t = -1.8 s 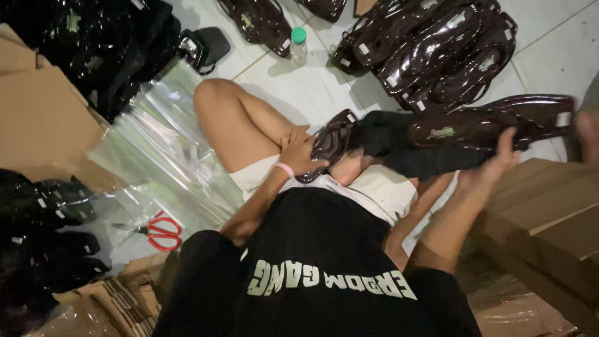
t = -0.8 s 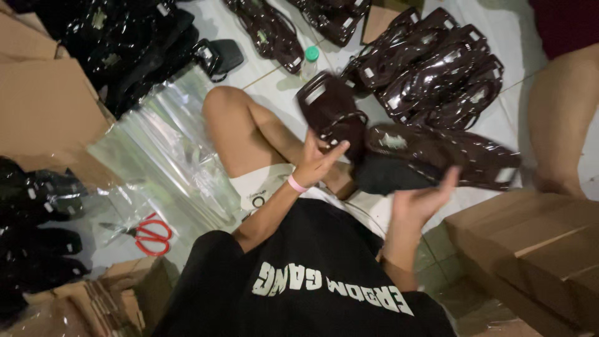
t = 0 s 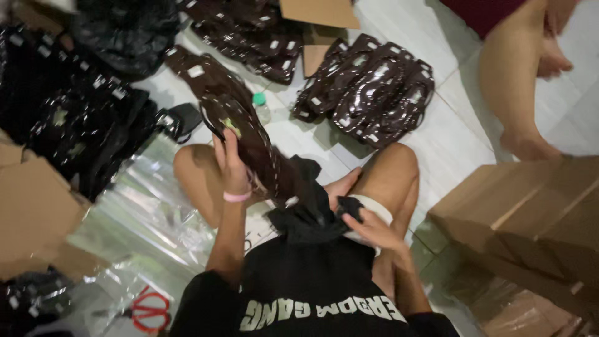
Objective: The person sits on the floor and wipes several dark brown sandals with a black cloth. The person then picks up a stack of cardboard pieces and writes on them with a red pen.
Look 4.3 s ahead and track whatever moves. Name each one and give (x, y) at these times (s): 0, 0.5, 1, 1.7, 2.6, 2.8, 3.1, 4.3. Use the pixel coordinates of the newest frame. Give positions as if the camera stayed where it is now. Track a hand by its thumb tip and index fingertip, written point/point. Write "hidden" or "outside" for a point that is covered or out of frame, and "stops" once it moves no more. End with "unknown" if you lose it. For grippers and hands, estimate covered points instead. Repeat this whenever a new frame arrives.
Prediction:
dark brown sandal: (257, 154) (328, 155) (356, 127) hidden hidden hidden hidden hidden
dark brown sandal: (223, 105) (347, 170) (361, 125) hidden hidden hidden hidden hidden
black cloth: (311, 208) (390, 188) (283, 195) (283, 195) (283, 195) (283, 195) (283, 195) hidden
red pen: hidden hidden hidden hidden (153, 301) (155, 315) outside outside
left hand: (232, 135)/(229, 121) (317, 144)/(311, 127) (189, 304)/(182, 304) outside (227, 336)/outside (231, 331)/outside (224, 334)/outside outside
right hand: (343, 222)/(345, 220) (351, 197)/(366, 154) (365, 119)/(373, 113) (211, 266)/(208, 261) (123, 303)/(120, 299) (136, 309)/(137, 307) outside outside

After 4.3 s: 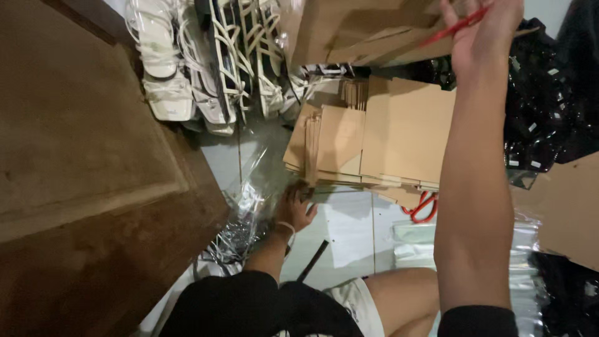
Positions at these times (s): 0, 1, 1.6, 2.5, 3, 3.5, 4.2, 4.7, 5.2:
red pen: (456, 27) (469, 140) (374, 122) (341, 58) (458, 139) (444, 134) (462, 179) (462, 172) outside
plastic-wrapped bundle of boxes: (384, 28) outside outside outside hidden hidden hidden hidden hidden
stack of flat cardboard pieces: (398, 131) (390, 110) (327, 115) (327, 115) (385, 110) (381, 107) (407, 132) (406, 139) (515, 278)
left hand: (315, 205)/(311, 188) (316, 209)/(312, 191) (278, 190)/(278, 185) (259, 232)/(260, 227) (306, 208)/(301, 196) (306, 191)/(301, 185) (310, 198)/(306, 179) (314, 195)/(308, 175) (320, 184)/(314, 167)
right hand: outside (434, 128)/(476, 128) (399, 94)/(382, 87) (357, 21)/(364, 25) (426, 141)/(456, 141) (422, 114)/(433, 125) (444, 166)/(451, 155) (439, 159)/(447, 154) outside/(544, 328)

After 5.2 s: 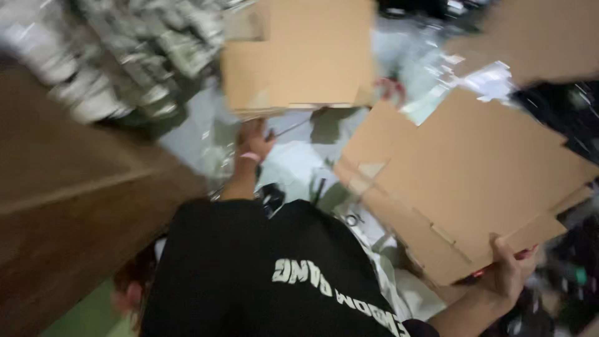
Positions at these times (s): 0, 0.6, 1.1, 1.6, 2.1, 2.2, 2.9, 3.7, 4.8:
red pen: (501, 263) (465, 247) (469, 301) outside outside outside (496, 309) (474, 294) (425, 272)
stack of flat cardboard pieces: (463, 183) (411, 213) (440, 242) outside outside outside hidden hidden outside
stack of flat cardboard pieces: (299, 56) (299, 56) (299, 56) (299, 56) (299, 56) (299, 56) (267, 54) (293, 101) (433, 256)
left hand: (272, 136)/(262, 120) (331, 172)/(328, 160) (370, 211)/(370, 189) (462, 247)/(472, 234) (353, 152)/(351, 140) (341, 139)/(337, 128) (221, 80)/(212, 88) (249, 148)/(229, 127) (396, 248)/(396, 220)
right hand: (493, 237)/(511, 223) (445, 231)/(459, 236) (441, 270)/(467, 268) outside outside outside (484, 294)/(489, 304) (493, 284)/(487, 283) (411, 250)/(407, 245)

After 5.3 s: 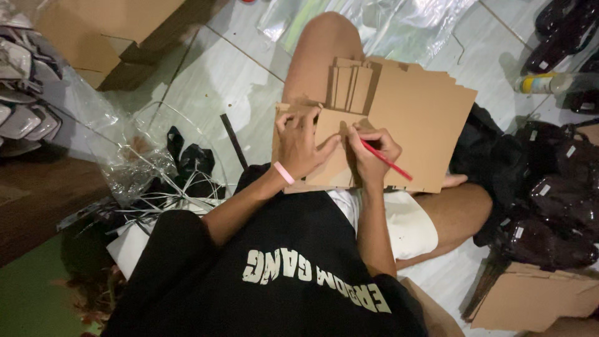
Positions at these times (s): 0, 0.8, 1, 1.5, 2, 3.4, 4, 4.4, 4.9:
red pen: (384, 158) (388, 155) (389, 157) (388, 155) (392, 155) (386, 154) (388, 151) (391, 149) (391, 148)
stack of flat cardboard pieces: (388, 126) (394, 118) (394, 119) (393, 117) (393, 115) (387, 113) stops
left hand: (338, 141)/(318, 109) (340, 156)/(322, 106) stops

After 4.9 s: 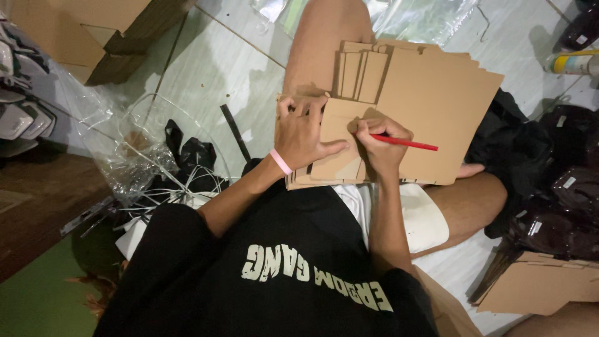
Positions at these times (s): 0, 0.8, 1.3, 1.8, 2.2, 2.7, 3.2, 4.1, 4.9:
red pen: (402, 142) (455, 171) (400, 140) (395, 139) (399, 136) (392, 144) (394, 140) (402, 138) (451, 158)
stack of flat cardboard pieces: (401, 114) (398, 107) (424, 120) (423, 114) stops
left hand: (347, 146)/(325, 97) (345, 119)/(345, 99) (330, 124)/(315, 89) (329, 115)/(325, 95) (318, 108)/(327, 95) (315, 117)/(327, 95) (315, 118)/(326, 96) (316, 117)/(327, 95) (341, 128)/(340, 95)
right hand: (362, 121)/(368, 134) (435, 141)/(440, 156) (361, 116)/(365, 127) (357, 114)/(364, 126) (360, 116)/(365, 128) (357, 121)/(362, 132) (354, 122)/(360, 133) (358, 120)/(365, 132) (427, 127)/(428, 143)

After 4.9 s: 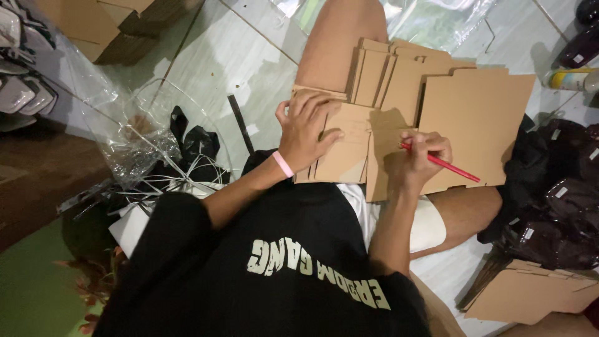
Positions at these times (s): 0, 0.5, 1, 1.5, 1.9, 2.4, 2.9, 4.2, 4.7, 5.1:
red pen: (442, 163) (434, 166) (402, 148) (384, 127) (387, 123) (385, 123) (381, 127) (383, 126) (420, 133) (401, 132)
stack of flat cardboard pieces: (410, 120) (411, 119) (408, 115) (399, 106) (400, 105) (404, 105) (404, 106) (403, 106) (400, 106) (408, 104)
left hand: (335, 134)/(334, 102) (336, 139)/(353, 98) (325, 122)/(317, 85) (335, 130)/(320, 81) (336, 129)/(328, 85) (336, 129)/(329, 85) (336, 130)/(328, 85) (337, 133)/(329, 88) (352, 135)/(340, 93) (345, 129)/(334, 89)
right hand: (418, 133)/(420, 149) (414, 136)/(415, 150) (362, 121)/(366, 134) (343, 102)/(348, 114) (343, 103)/(350, 112) (346, 103)/(353, 114) (340, 111)/(347, 125) (342, 114)/(350, 126) (384, 110)/(393, 123) (361, 111)/(364, 122)

